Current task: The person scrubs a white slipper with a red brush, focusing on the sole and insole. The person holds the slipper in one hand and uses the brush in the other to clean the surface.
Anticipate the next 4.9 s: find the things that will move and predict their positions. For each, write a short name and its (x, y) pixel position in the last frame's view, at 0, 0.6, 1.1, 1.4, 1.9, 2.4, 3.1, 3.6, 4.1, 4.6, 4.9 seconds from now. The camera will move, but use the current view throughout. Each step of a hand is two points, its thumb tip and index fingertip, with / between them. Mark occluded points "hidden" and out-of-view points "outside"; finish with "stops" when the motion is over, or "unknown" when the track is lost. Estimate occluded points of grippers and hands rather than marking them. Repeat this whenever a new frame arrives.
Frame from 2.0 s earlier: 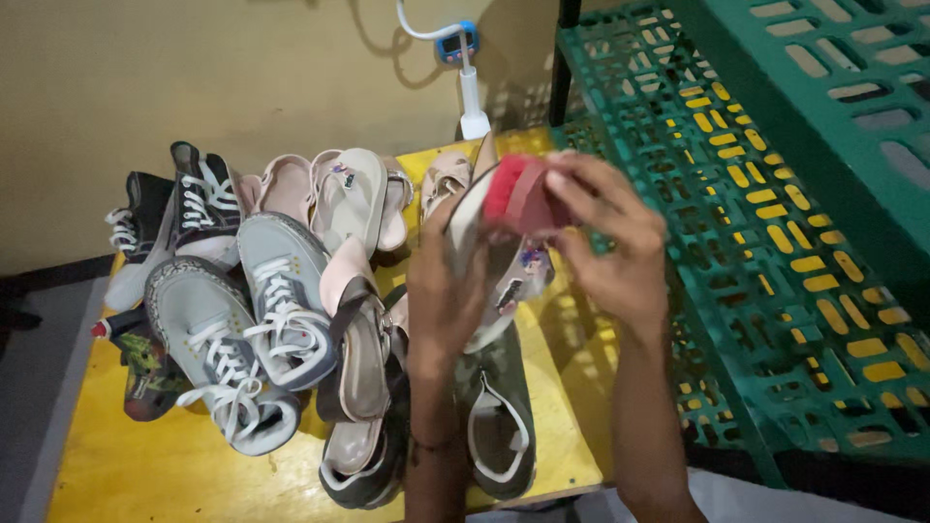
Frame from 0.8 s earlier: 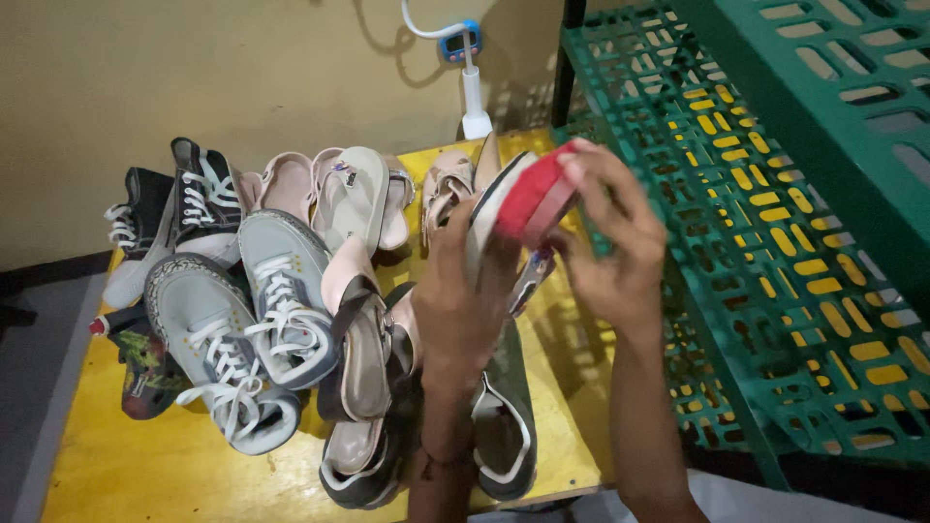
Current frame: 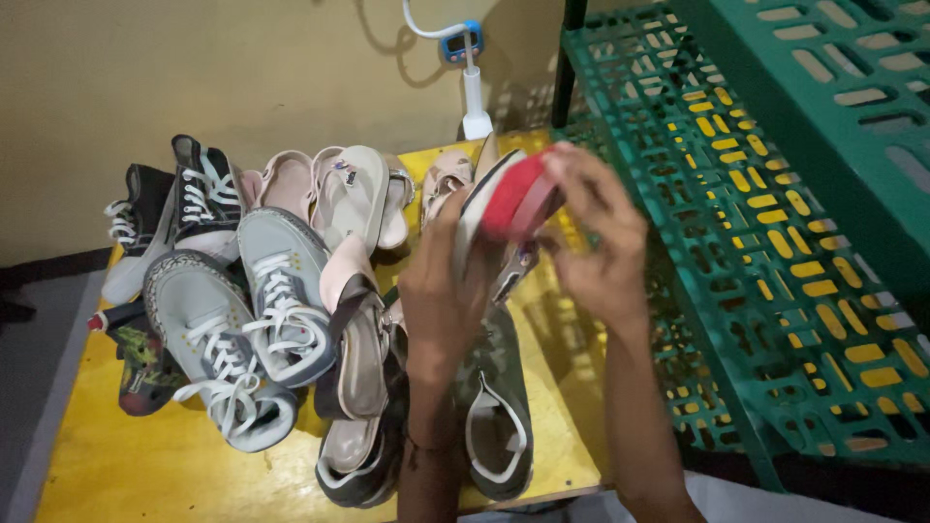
white flip-flop slipper with cartoon charm: (488, 247) (481, 244) (478, 255) (477, 253) (477, 258) (484, 251) (487, 262) (489, 253) (489, 256) (461, 255) (412, 206)
red scrub brush: (526, 198) (533, 192) (518, 201) (535, 188) (512, 208) (487, 244) (510, 216) (501, 236) (544, 194) (555, 178) (563, 201)
left hand: (493, 241)/(464, 191) (485, 239)/(461, 188) (472, 246)/(455, 192) (471, 240)/(448, 188) (470, 244)/(450, 187) (490, 257)/(452, 192) (481, 250)/(461, 189) (484, 249)/(460, 190) (480, 235)/(455, 192) (446, 235)/(423, 200) (351, 209)/(321, 199)
right hand: (539, 234)/(550, 162) (543, 230)/(550, 152) (542, 242)/(540, 169) (547, 225)/(560, 149) (538, 249)/(538, 169) (531, 266)/(512, 216) (538, 248)/(533, 181) (551, 260)/(526, 204) (568, 234)/(566, 162) (563, 214)/(566, 145) (558, 239)/(588, 159)

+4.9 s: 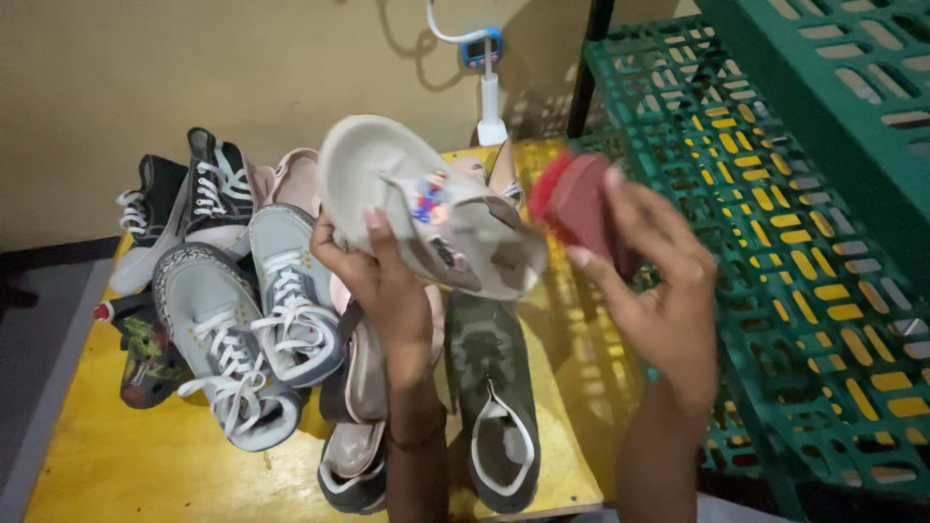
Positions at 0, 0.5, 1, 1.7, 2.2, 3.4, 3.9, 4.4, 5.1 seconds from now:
white flip-flop slipper with cartoon charm: (429, 211) (448, 207) (438, 209) (445, 219) (473, 223) (502, 260) (519, 266) (533, 257) (489, 270)
red scrub brush: (584, 214) (579, 245) (524, 244) (530, 286) (540, 261) (543, 238) (589, 177) (652, 168) (568, 188)
left hand: (368, 211)/(338, 200) (400, 240)/(366, 233) (390, 229)/(363, 209) (386, 219)/(367, 192) (431, 214)/(402, 181) (480, 228)/(467, 174) (501, 264)/(482, 189) (502, 302)/(492, 204) (455, 305)/(467, 240)
right hand: (576, 251)/(612, 172) (575, 283)/(576, 227) (529, 304)/(519, 237) (531, 336)/(532, 271) (527, 302)/(544, 241) (535, 286)/(550, 210) (566, 205)/(621, 143) (582, 214)/(644, 149) (565, 234)/(590, 158)

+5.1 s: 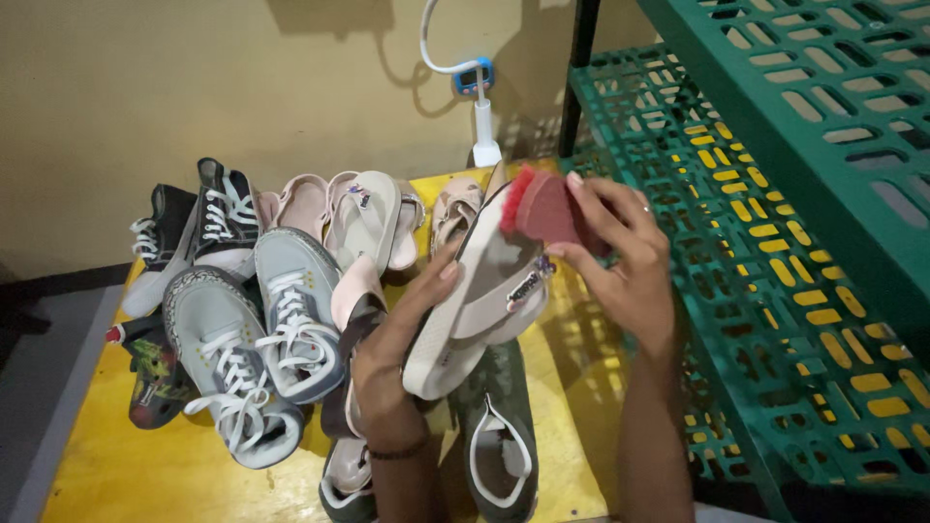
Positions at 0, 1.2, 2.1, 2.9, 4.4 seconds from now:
white flip-flop slipper with cartoon charm: (477, 291) (443, 316) (421, 219) (443, 222) (477, 298)
red scrub brush: (552, 211) (525, 246) (536, 262) (523, 252) (548, 234)
left hand: (444, 324)/(455, 263) (405, 328)/(411, 269) (444, 238)/(370, 215) (471, 250)/(410, 215) (481, 308)/(457, 253)
right hand: (551, 254)/(570, 183) (525, 292)/(535, 209) (511, 290)/(539, 225) (507, 278)/(548, 206) (537, 265)/(564, 199)

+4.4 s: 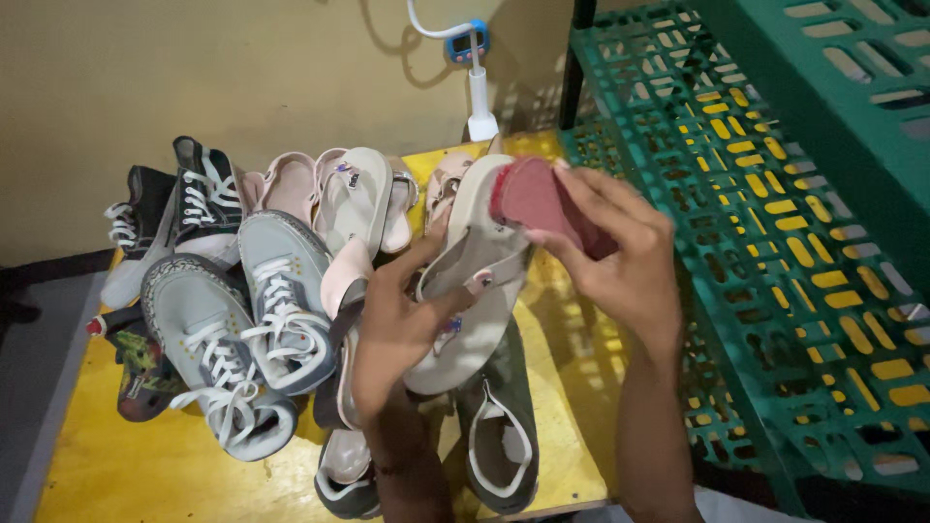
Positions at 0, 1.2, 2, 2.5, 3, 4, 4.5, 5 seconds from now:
white flip-flop slipper with cartoon charm: (472, 276) (476, 259) (469, 259) (469, 261) (471, 270) (483, 245) (464, 258) (445, 252)
red scrub brush: (546, 206) (512, 248) (507, 230) (498, 246) (520, 212) (523, 232) (509, 220) (503, 215)
left hand: (476, 286)/(451, 229) (469, 282)/(446, 211) (468, 276)/(435, 206) (468, 276)/(438, 209) (470, 288)/(449, 235) (488, 276)/(460, 212) (461, 271)/(436, 216) (438, 275)/(417, 211)
right hand: (535, 240)/(563, 167) (501, 283)/(511, 205) (497, 270)/(511, 191) (491, 275)/(510, 202) (516, 242)/(533, 171) (507, 237)/(546, 176) (504, 250)/(529, 175) (493, 254)/(509, 189)

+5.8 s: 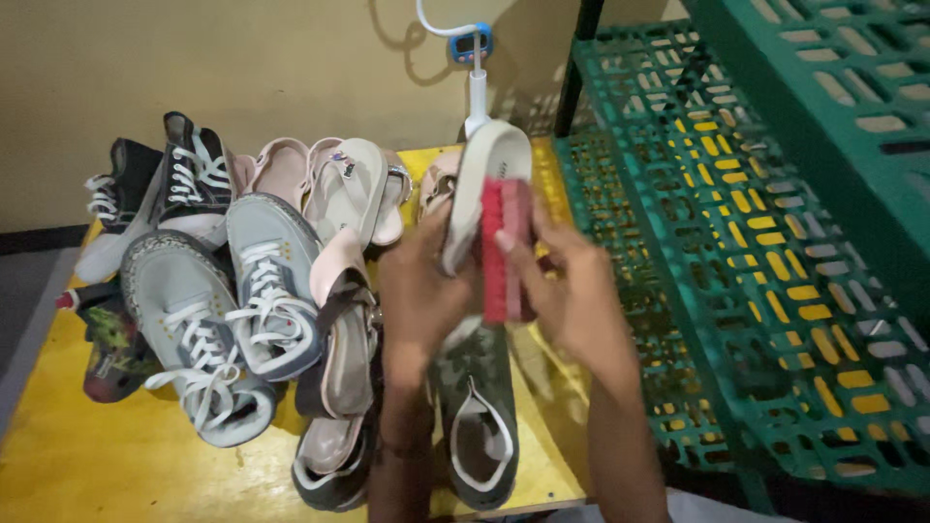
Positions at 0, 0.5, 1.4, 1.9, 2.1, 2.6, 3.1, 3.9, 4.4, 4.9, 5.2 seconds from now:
white flip-flop slipper with cartoon charm: (472, 225) (475, 236) (464, 217) (469, 215) (472, 218) (475, 222) (473, 224) (475, 232) (473, 255) (468, 259) (466, 260)
red scrub brush: (507, 250) (526, 222) (491, 256) (510, 247) (508, 245) (519, 244) (517, 232) (507, 265) (549, 215) (519, 250) (521, 232)
left hand: (475, 244)/(458, 197) (478, 260)/(462, 223) (463, 248)/(443, 213) (459, 272)/(446, 203) (468, 256)/(450, 217) (476, 258)/(459, 228) (472, 253)/(453, 229) (474, 265)/(450, 205) (472, 270)/(441, 222) (460, 273)/(437, 226) (466, 267)/(450, 236)
right hand: (508, 236)/(528, 190) (531, 224)/(544, 182) (503, 261)/(526, 195) (506, 253)/(518, 192) (508, 248)/(523, 185) (513, 249)/(527, 183) (516, 236)/(541, 177) (510, 271)/(520, 205) (538, 243)/(568, 177) (503, 288)/(510, 218) (508, 258)/(525, 188)

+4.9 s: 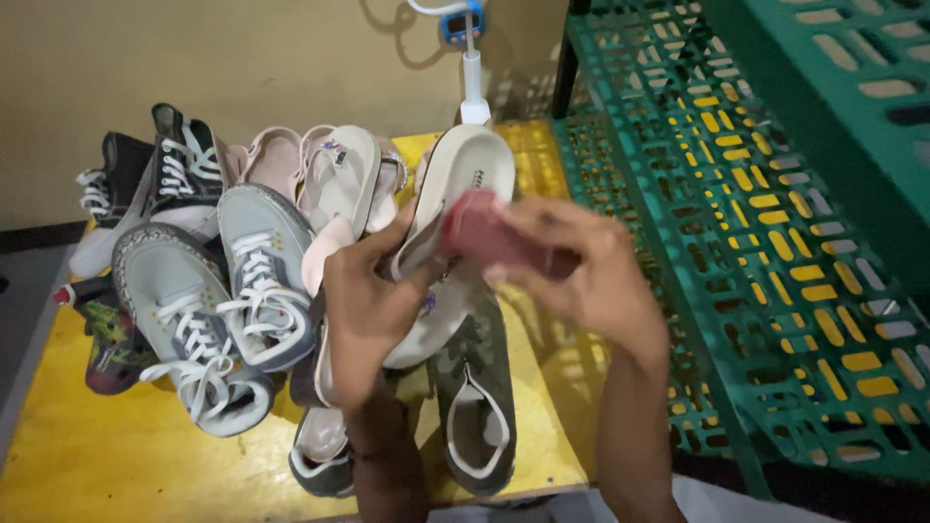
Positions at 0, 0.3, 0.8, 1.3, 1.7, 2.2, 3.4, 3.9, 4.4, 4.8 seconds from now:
white flip-flop slipper with cartoon charm: (450, 247) (448, 248) (457, 258) (452, 241) (468, 305) (469, 191) (464, 164) (465, 189) (460, 194) (456, 187)
red scrub brush: (501, 237) (503, 218) (505, 209) (493, 232) (484, 231) (511, 153) (491, 161) (514, 135) (488, 181) (517, 149)
left hand: (442, 261)/(418, 214) (448, 255)/(431, 224) (458, 258)/(430, 214) (450, 258)/(426, 212) (475, 296)/(450, 255) (453, 204)/(437, 145) (444, 216)/(422, 159) (450, 209)/(435, 165) (445, 208)/(425, 166) (440, 203)/(417, 165)
right hand: (486, 276)/(492, 203) (490, 245)/(506, 172) (498, 238)/(524, 165) (485, 266)/(501, 185) (484, 271)/(497, 198) (506, 197)/(530, 126) (488, 204)/(506, 128) (508, 174)/(538, 100) (481, 214)/(490, 145) (514, 176)/(535, 113)

